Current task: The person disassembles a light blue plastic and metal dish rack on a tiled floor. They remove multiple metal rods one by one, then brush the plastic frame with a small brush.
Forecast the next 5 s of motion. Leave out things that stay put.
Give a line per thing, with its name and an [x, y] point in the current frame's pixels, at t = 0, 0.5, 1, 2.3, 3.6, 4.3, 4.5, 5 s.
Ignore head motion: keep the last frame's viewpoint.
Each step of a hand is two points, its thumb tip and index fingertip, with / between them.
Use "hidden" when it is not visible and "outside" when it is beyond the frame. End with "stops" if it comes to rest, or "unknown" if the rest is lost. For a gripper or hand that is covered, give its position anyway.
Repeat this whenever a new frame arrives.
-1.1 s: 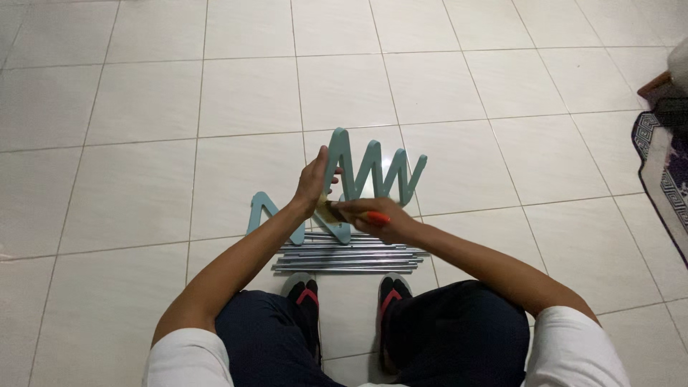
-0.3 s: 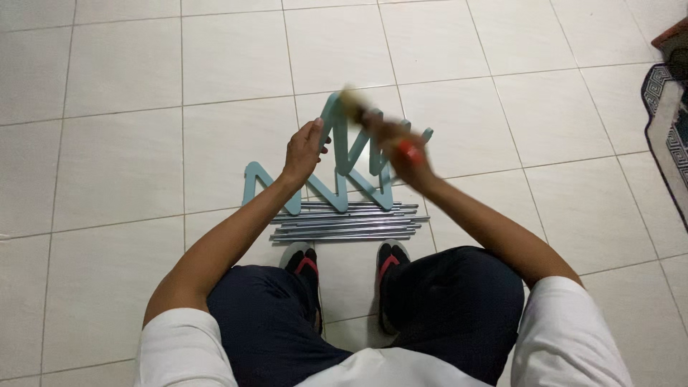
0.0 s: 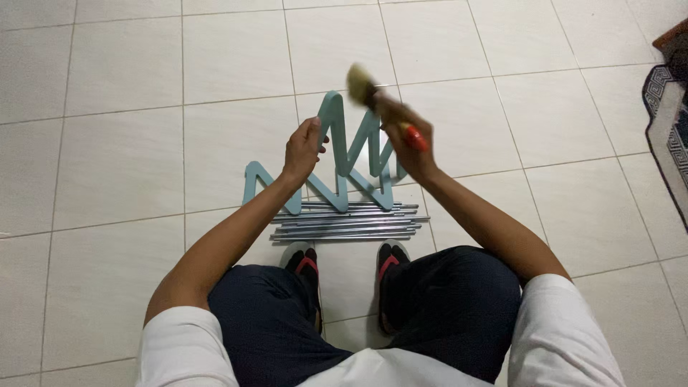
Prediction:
light blue zigzag plastic frame: [363, 133] [362, 135] [355, 148] [356, 144] [355, 140] [344, 145] stops
small brush with red-tipped handle: [385, 108] [375, 121] [352, 144] [361, 143] [367, 161] [363, 200] [377, 183] [377, 123]
left hand: [317, 119]/[326, 123] [318, 117]/[327, 122] [318, 120]/[320, 119] [312, 118]/[312, 108] [316, 126]/[316, 122] [291, 122]/[293, 124] [293, 122]/[293, 124] [297, 124]/[298, 127]
right hand: [384, 123]/[377, 101] [377, 135]/[368, 119] [350, 153]/[343, 138] [361, 159]/[353, 145] [370, 166]/[354, 158] [365, 201]/[357, 194] [381, 183]/[377, 176] [378, 137]/[375, 124]

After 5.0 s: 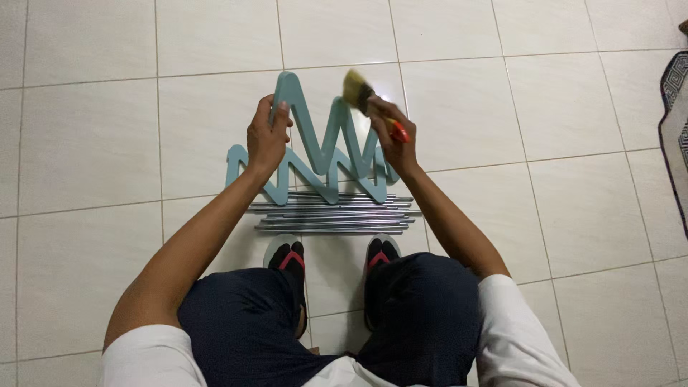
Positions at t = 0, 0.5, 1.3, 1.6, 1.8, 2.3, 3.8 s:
small brush with red-tipped handle: [375, 105] [382, 113] [366, 189] [358, 175] [370, 204] [386, 175] [404, 138]
left hand: [285, 103]/[286, 103] [288, 107]/[288, 104] [287, 102]/[285, 104] [285, 102]/[283, 104] [281, 102]/[279, 105] [280, 107]/[279, 111] [287, 117]/[284, 119]
right hand: [376, 121]/[373, 106] [385, 116]/[380, 106] [361, 189]/[359, 179] [358, 186]/[353, 173] [368, 215]/[361, 201] [383, 176]/[380, 166] [400, 140]/[400, 136]

